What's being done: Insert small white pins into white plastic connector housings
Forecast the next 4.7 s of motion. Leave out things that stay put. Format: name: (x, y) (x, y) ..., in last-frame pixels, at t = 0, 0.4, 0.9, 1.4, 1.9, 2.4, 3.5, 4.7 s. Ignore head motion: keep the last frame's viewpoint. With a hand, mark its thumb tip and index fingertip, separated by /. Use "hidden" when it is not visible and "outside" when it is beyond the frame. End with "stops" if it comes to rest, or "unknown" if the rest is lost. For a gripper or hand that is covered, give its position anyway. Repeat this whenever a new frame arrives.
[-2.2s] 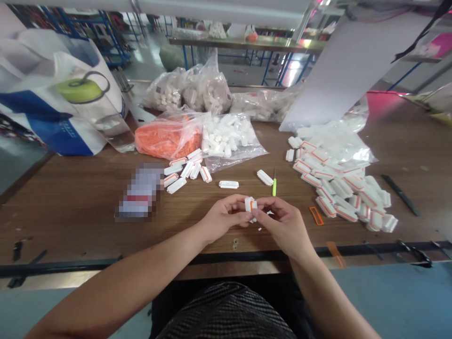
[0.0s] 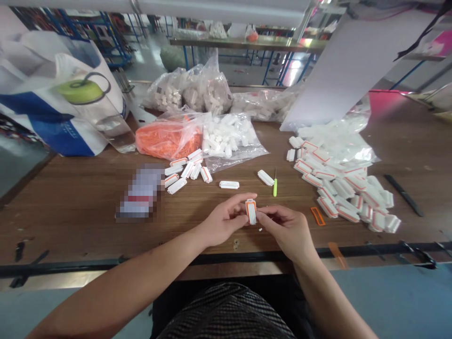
white connector with orange frame: (251, 212) (251, 214) (248, 215) (228, 182) (192, 160) (192, 156) stops
smartphone: (141, 193) (141, 193) (141, 193) (141, 193) (141, 193) (143, 193) (111, 179) (112, 182)
left hand: (254, 218)/(258, 195) (252, 209)/(260, 201) (250, 205)/(254, 202) (224, 180)/(221, 171) (188, 170)/(178, 145) (155, 199)/(137, 172) (137, 177)/(109, 154) (222, 188)/(224, 190)
right hand: (257, 213)/(254, 213) (255, 206)/(253, 210) (249, 206)/(248, 209) (244, 217)/(244, 202) (243, 227)/(237, 225) (243, 224)/(237, 223) (243, 223)/(236, 222) (300, 177)/(297, 179)

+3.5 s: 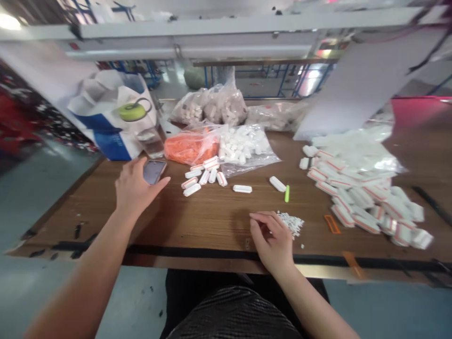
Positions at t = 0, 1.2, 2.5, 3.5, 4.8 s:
white connector housing: (278, 184) (278, 184) (278, 184) (273, 183) (255, 207)
left hand: (168, 177)/(150, 157) (237, 190)/(239, 192) (238, 198)/(240, 201) (235, 192)/(238, 195) (245, 201)/(245, 204)
right hand: (255, 221)/(249, 220) (314, 184)/(311, 187) (322, 215)/(310, 206) (274, 183)/(274, 182) (251, 213)/(255, 212)

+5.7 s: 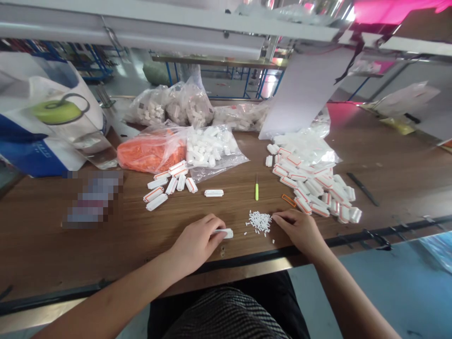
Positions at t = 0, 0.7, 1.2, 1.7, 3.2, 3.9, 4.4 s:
left hand: (224, 233)/(225, 231) (215, 238)/(219, 230) (218, 241)/(218, 236) (219, 242)/(217, 237) (217, 236)/(216, 234) stops
right hand: (276, 215)/(272, 217) (274, 216)/(271, 219) (255, 219)/(257, 224) (220, 231)/(222, 239) (276, 220)/(276, 224) (278, 220)/(280, 225) (221, 230)/(223, 237)

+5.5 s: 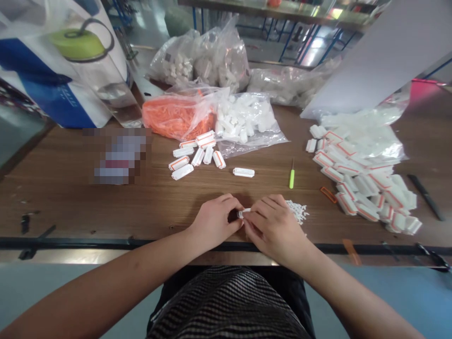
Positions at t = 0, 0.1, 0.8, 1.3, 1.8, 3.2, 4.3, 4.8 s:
right hand: (245, 217)/(245, 223) (252, 212)/(251, 218) (291, 193)/(291, 202) (290, 196)/(289, 203) (259, 206)/(260, 214) (306, 201)/(303, 205) (310, 204)/(305, 210) (310, 205)/(307, 211)

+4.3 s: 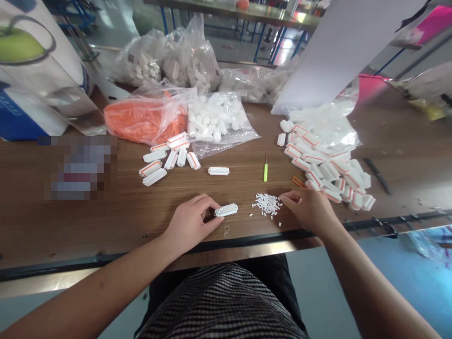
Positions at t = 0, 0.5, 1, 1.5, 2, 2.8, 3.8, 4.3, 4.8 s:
right hand: (283, 196)/(280, 202) (283, 197)/(282, 203) (227, 211)/(228, 220) (223, 212)/(223, 218) (229, 214)/(224, 215) (287, 205)/(288, 213) (227, 210)/(228, 218) (227, 212)/(222, 215) (269, 195)/(266, 198)

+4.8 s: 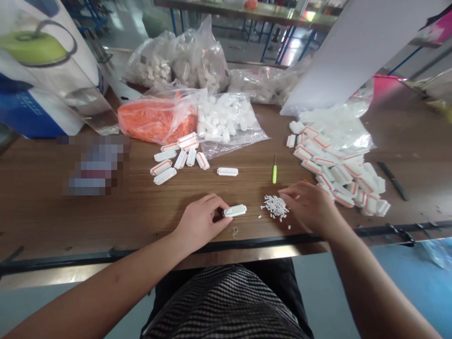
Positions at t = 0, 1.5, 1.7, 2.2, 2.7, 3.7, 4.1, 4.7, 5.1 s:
right hand: (279, 196)/(275, 200) (235, 209)/(235, 215) (237, 210)/(234, 214) (272, 197)/(268, 202) (288, 201)/(286, 205) (237, 208)/(241, 217) (272, 195)/(271, 201) (295, 201)/(291, 203) (296, 196)/(293, 200)

